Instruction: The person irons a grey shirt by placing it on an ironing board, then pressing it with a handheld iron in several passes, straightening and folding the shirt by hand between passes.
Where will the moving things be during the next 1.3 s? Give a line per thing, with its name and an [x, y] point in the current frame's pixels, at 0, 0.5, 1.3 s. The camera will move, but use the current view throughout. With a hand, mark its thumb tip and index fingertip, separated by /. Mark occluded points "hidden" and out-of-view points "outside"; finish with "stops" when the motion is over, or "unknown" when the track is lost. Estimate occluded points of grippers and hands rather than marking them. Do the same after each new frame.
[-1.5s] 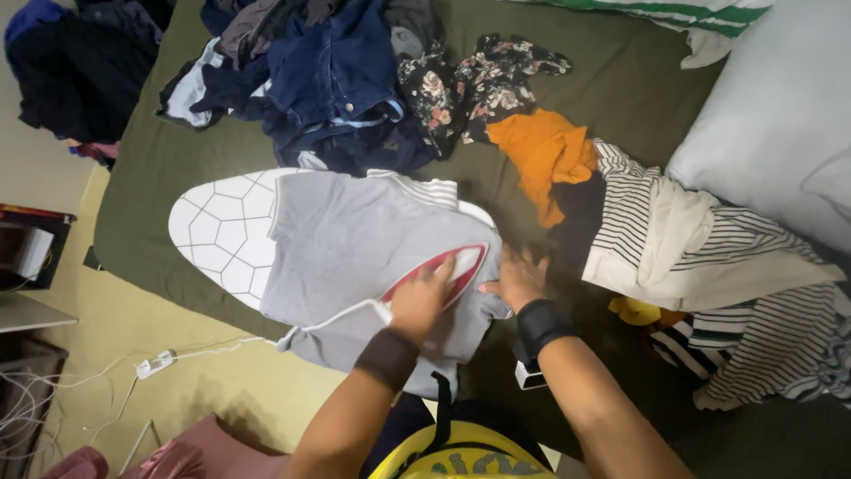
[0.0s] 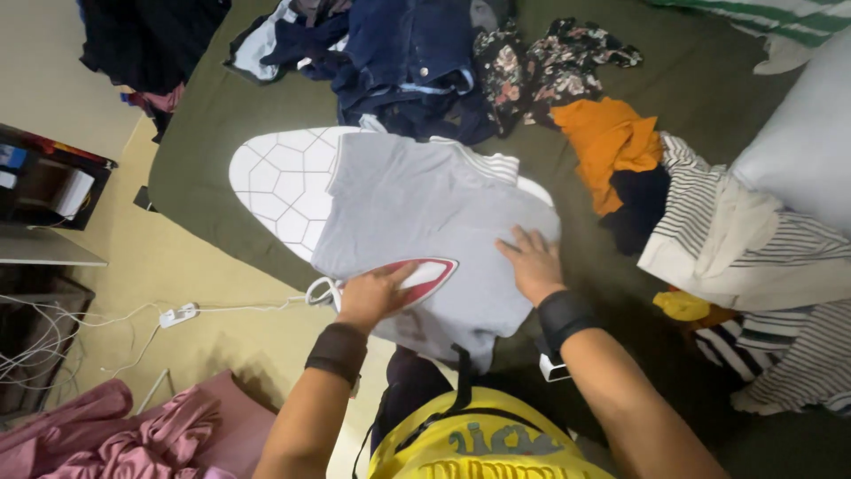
red and white handheld iron: [406, 283] [356, 262] [310, 224]
left hand: [410, 288]/[411, 260] [355, 267]/[371, 243] [312, 226]/[332, 203]
right hand: [520, 261]/[497, 242] [472, 283]/[467, 249] [469, 303]/[476, 273]

